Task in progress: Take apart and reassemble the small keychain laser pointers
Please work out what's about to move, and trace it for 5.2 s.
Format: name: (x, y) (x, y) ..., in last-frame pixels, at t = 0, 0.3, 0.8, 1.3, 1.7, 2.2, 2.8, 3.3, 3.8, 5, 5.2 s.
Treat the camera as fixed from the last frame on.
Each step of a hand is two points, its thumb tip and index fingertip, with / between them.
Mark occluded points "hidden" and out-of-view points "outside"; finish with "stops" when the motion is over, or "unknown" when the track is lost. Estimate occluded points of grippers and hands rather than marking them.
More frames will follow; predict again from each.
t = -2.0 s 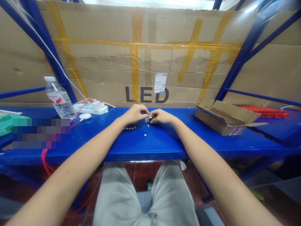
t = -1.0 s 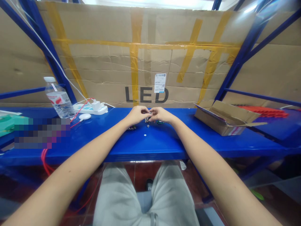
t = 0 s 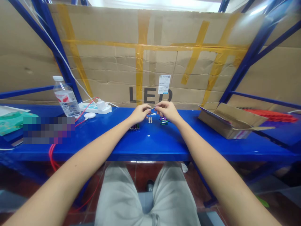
green keychain laser pointer: (151, 109) (151, 110) (153, 111) (154, 113) (155, 113) (156, 113) (156, 114) (157, 113) (151, 111) stops
left hand: (151, 110)/(152, 109) (151, 111)/(153, 112) (152, 110)/(151, 116) (153, 113)/(153, 115) (154, 114)/(155, 115) (155, 114)/(156, 114) (156, 114)/(155, 115) (156, 113)/(155, 115) (151, 112)/(152, 112) (153, 112)/(148, 115) (153, 112)/(149, 114)
right hand: (155, 109)/(155, 109) (154, 110)/(154, 111) (155, 113)/(157, 117) (154, 115)/(158, 117) (155, 114)/(159, 117) (156, 114)/(160, 116) (157, 115)/(160, 117) (158, 114)/(161, 115) (164, 124)/(162, 122) (153, 111)/(155, 113) (155, 111)/(155, 110)

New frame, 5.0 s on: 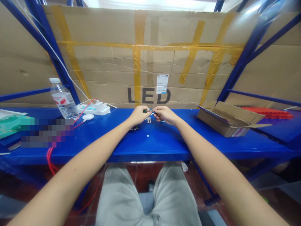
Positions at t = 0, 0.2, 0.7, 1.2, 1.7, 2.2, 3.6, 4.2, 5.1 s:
left hand: (152, 112)/(147, 115) (152, 112)/(148, 115) (152, 112)/(147, 114) (151, 110)/(149, 110) (151, 111)/(153, 111) (150, 112)/(151, 111) (145, 97)/(153, 104) (142, 95)/(151, 99) (134, 94)/(150, 100)
right hand: (152, 111)/(154, 113) (154, 111)/(154, 111) (155, 112)/(158, 110) (155, 113)/(160, 110) (156, 112)/(158, 112) (156, 111)/(158, 112) (151, 111)/(153, 114) stops

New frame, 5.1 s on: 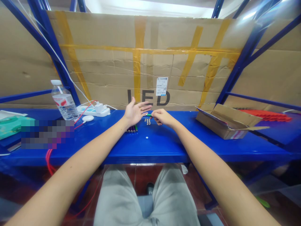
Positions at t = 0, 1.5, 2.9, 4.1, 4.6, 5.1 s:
green keychain laser pointer: (150, 115) (150, 115) (143, 112) (145, 115) stops
green keychain laser pointer: (136, 128) (136, 128) (136, 128) (136, 128) (136, 127) (142, 127)
left hand: (134, 96)/(150, 102) (135, 96)/(150, 103) (143, 114)/(143, 114) (132, 122)/(134, 122) (135, 125)/(138, 124) (141, 125)/(142, 124)
right hand: (151, 115)/(152, 118) (151, 115)/(153, 118) (150, 115)/(147, 112) (154, 115)/(153, 116) (152, 115)/(151, 117) (150, 115)/(150, 117)

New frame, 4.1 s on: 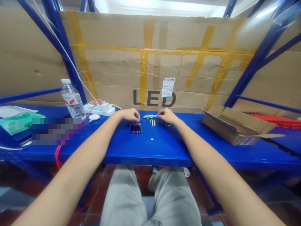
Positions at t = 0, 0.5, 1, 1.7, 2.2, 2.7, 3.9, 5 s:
green keychain laser pointer: (141, 127) (141, 127) (147, 127) (163, 117) (162, 115) (161, 114) (158, 115) (157, 117)
left hand: (137, 122)/(139, 122) (140, 125)/(142, 125) (145, 125)/(147, 125) (148, 119)/(150, 119) (148, 122)/(148, 123) (145, 118)/(146, 119) (145, 121)/(150, 122) (152, 114)/(153, 113)
right hand: (159, 116)/(157, 117) (157, 116)/(156, 118) (155, 116)/(155, 118) (165, 117)/(168, 120) (164, 117)/(168, 120) (162, 115)/(164, 117) (158, 119)/(157, 117) (157, 121)/(157, 117)

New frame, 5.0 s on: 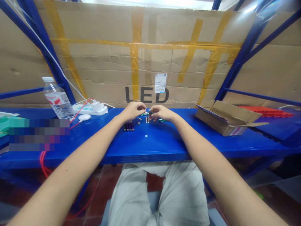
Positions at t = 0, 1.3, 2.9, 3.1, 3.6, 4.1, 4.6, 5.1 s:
left hand: (146, 111)/(146, 110) (151, 109)/(152, 110) (139, 118)/(142, 119) (140, 119)/(141, 121) (139, 119)/(141, 121) (146, 113)/(149, 113) (151, 115)/(153, 117) (146, 112)/(150, 113)
right hand: (151, 117)/(150, 114) (152, 114)/(150, 109) (152, 121)/(154, 116) (153, 121)/(152, 118) stops

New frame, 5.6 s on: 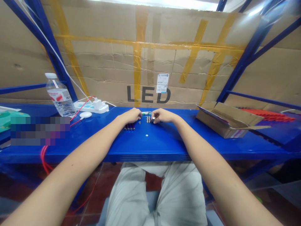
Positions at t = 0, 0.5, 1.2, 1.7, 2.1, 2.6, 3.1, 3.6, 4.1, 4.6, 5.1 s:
green keychain laser pointer: (153, 117) (153, 117) (153, 116) (153, 116) (154, 116) (153, 117) (152, 116) (150, 113) (151, 107) (150, 107) (150, 110)
left hand: (139, 118)/(140, 120) (139, 118)/(139, 120) (150, 113)/(151, 114) (152, 115)/(154, 118) (151, 114)/(154, 115) (138, 124)/(140, 124) (149, 114)/(153, 114) (151, 111)/(154, 108) (148, 109)/(154, 105) (149, 110)/(152, 100) (150, 110)/(150, 111)
right hand: (155, 124)/(152, 120) (155, 123)/(153, 120) (155, 123)/(152, 120) (154, 123)/(154, 120) (154, 123)/(154, 119) (154, 123)/(154, 119) (155, 122)/(153, 120) (150, 119)/(151, 115) (150, 107)/(152, 109) (152, 109)/(153, 109) (152, 110)/(153, 112)

